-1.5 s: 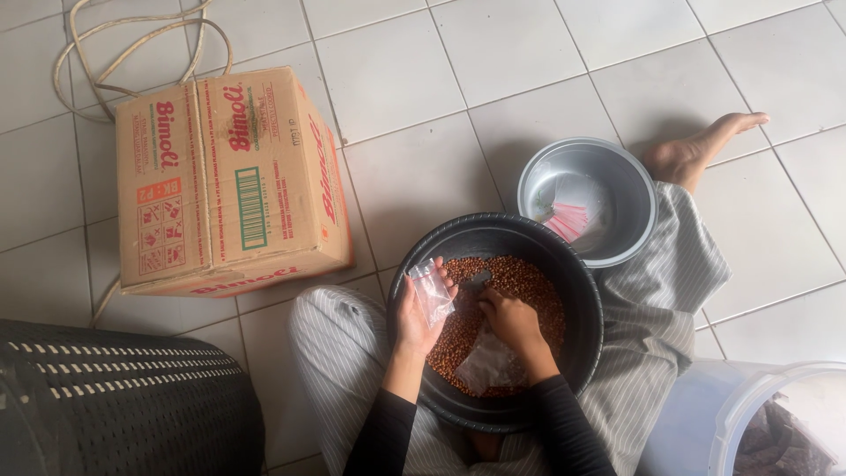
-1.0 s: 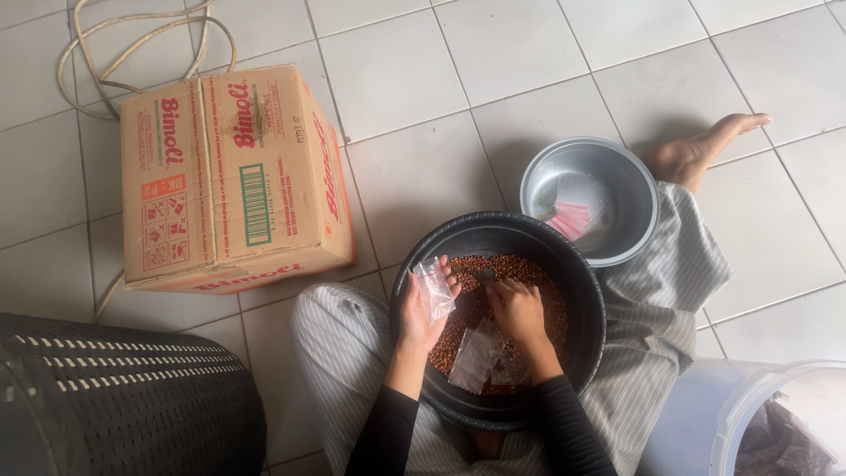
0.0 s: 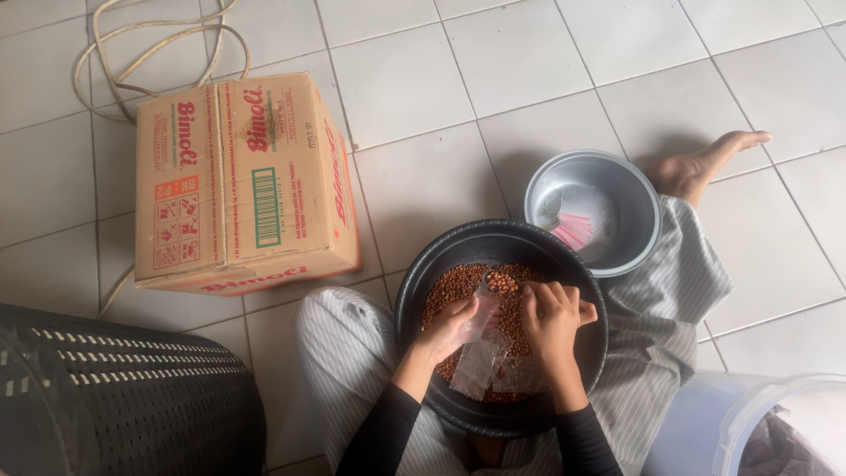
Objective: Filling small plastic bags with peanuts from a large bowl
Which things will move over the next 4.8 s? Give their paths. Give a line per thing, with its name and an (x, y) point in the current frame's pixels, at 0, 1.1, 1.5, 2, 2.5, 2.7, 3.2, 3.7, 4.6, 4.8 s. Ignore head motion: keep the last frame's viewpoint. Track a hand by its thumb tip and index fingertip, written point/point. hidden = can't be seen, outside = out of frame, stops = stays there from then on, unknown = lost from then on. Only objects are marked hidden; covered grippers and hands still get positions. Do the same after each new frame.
small clear zip bag: (480, 311) (479, 321) (471, 306) (437, 294) (446, 294) (456, 300) (481, 322) (472, 328) (455, 299) (453, 297)
small black spoon: (508, 283) (494, 287) (518, 270) (492, 277) (493, 303) (501, 293) (506, 294) (487, 307) hidden hidden
left hand: (481, 292)/(498, 303) (481, 297)/(495, 310) (462, 284)/(490, 285) (411, 277)/(443, 261) (422, 275)/(458, 264) (440, 279)/(474, 274) (478, 300)/(498, 310) (476, 304)/(500, 309) (431, 276)/(468, 265) (432, 275)/(465, 263)
right hand: (523, 288)/(523, 293) (512, 304)/(511, 302) (536, 274)/(538, 273) (502, 287)/(506, 280) (500, 299)/(500, 299) (520, 294)/(518, 295) (532, 296)/(529, 295) (510, 311)/(497, 309) (502, 306)/(498, 300) (486, 305)/(487, 304)

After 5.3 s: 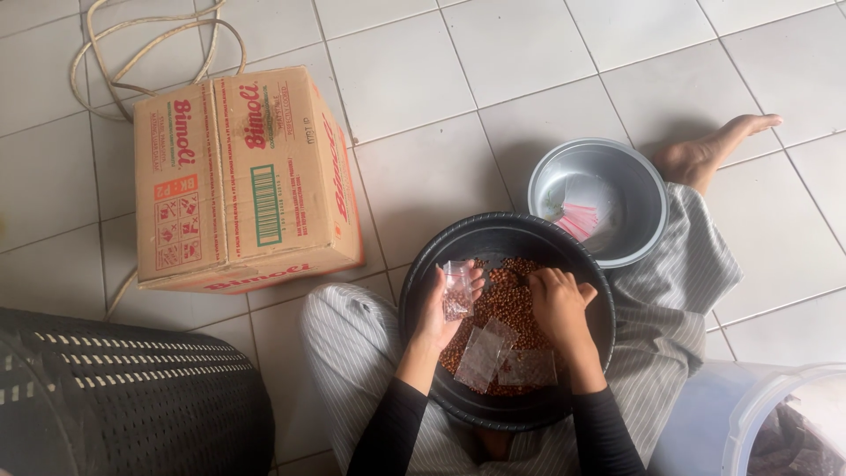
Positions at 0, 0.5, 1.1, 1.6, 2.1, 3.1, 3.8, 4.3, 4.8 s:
small clear zip bag: (459, 290) (486, 317) (476, 317) (447, 291) (450, 292) (480, 319) (484, 319) (474, 307) (472, 305)
small black spoon: (510, 278) (506, 297) (497, 292) (527, 273) (485, 315) (505, 295) (515, 273) (525, 287) (493, 328)
left hand: (436, 268)/(469, 261) (484, 291)/(505, 307) (466, 291)/(501, 295) (421, 266)/(456, 256) (423, 267)/(462, 259) (478, 292)/(502, 302) (480, 293)/(509, 305) (461, 279)/(499, 289) (459, 278)/(496, 283)
right hand: (530, 278)/(533, 282) (519, 290)/(525, 291) (518, 287)/(518, 285) (543, 276)/(552, 278) (499, 305)/(496, 306) (524, 288)/(526, 290) (531, 274)/(536, 273) (531, 296)/(546, 295) (502, 329)/(500, 328)

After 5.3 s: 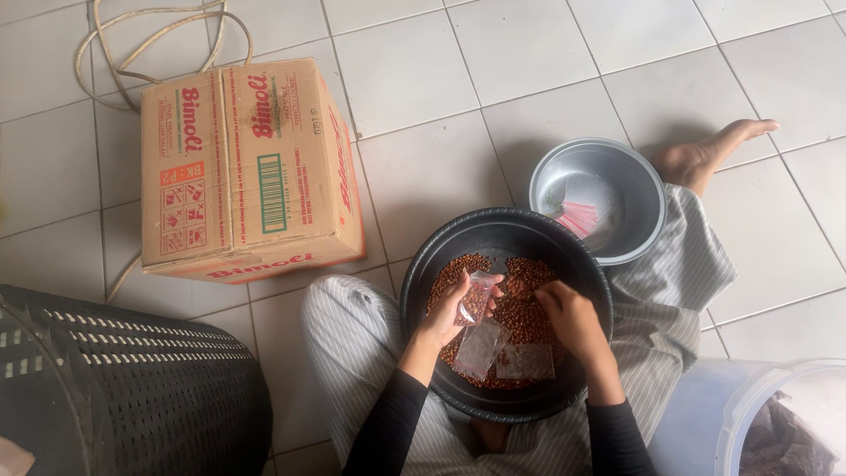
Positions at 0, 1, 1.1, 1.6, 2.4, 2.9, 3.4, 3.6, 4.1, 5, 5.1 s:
small clear zip bag: (477, 297) (486, 306) (486, 306) (478, 319) (483, 310) (483, 319) stops
small black spoon: (524, 290) (511, 275) (525, 258) (509, 313) (494, 318) (496, 315) (526, 282) (511, 309) (515, 307) (514, 291) (528, 288)
left hand: (466, 271)/(498, 278) (483, 281)/(509, 292) (481, 282)/(510, 290) (477, 276)/(502, 286) (483, 291)/(496, 290) (475, 301)/(496, 298) (491, 335)/(493, 311) (488, 331)/(489, 310) (496, 330)/(490, 307) (496, 326)/(491, 304) (493, 323)/(489, 305)
right hand: (534, 293)/(538, 292) (529, 273)/(536, 273) (542, 263)/(548, 265) (514, 309)/(518, 306) (506, 311)/(515, 312) (518, 306)/(515, 303) (548, 292)/(547, 286) (527, 312)/(520, 305) (527, 300)/(533, 302) (525, 299)/(536, 293) (537, 301)/(549, 295)

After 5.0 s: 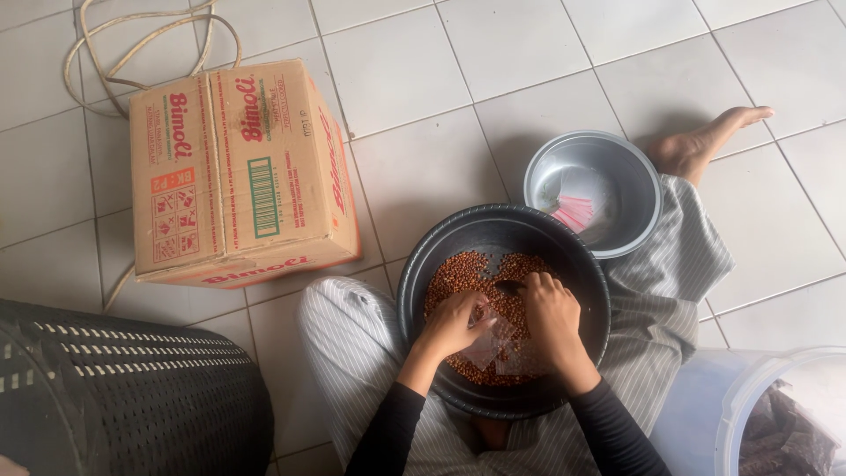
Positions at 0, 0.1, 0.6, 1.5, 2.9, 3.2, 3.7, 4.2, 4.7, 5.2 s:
small black spoon: (510, 287) (524, 283) (498, 276) (522, 271) (503, 283) (509, 287) (508, 297) stops
left hand: (492, 324)/(487, 302) (489, 320)/(485, 302) (483, 309)/(483, 291) stops
right hand: (521, 295)/(532, 288) (533, 296)/(546, 290) (485, 301)/(488, 287) (534, 293)/(545, 285) (522, 290)/(523, 285) (529, 299)/(532, 290) (531, 299)/(534, 293) (536, 300)/(536, 293) (532, 298)/(533, 292) (527, 299)/(529, 292)

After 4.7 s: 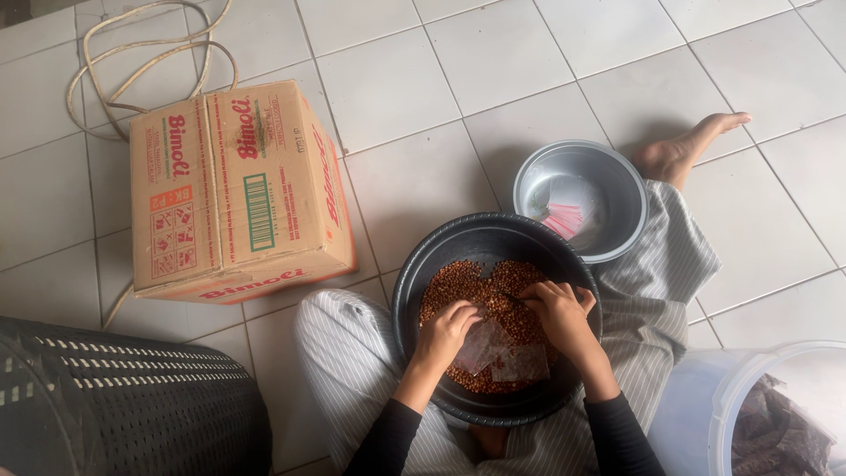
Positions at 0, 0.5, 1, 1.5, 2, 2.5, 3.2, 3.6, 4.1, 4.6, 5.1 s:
small clear zip bag: (478, 324) (477, 323) (477, 323) (479, 322) (484, 315) (479, 318) (477, 320) (482, 308) (625, 325) outside hidden
left hand: (476, 317)/(476, 314) (474, 315)/(476, 311) (476, 316)/(476, 316) (479, 318)/(476, 318) (479, 315)/(478, 315) (473, 309)/(473, 309) (469, 308)/(471, 305) (489, 319)/(478, 295) (617, 340)/(613, 301) outside (834, 456)/outside
right hand: (526, 304)/(527, 298) (521, 305)/(523, 299) (521, 305)/(528, 300) (523, 304)/(511, 299) (544, 304)/(531, 296) (487, 310)/(494, 304) (484, 305)/(490, 306) (502, 300)/(499, 294) (620, 351)/(652, 325) outside (807, 458)/(842, 442)

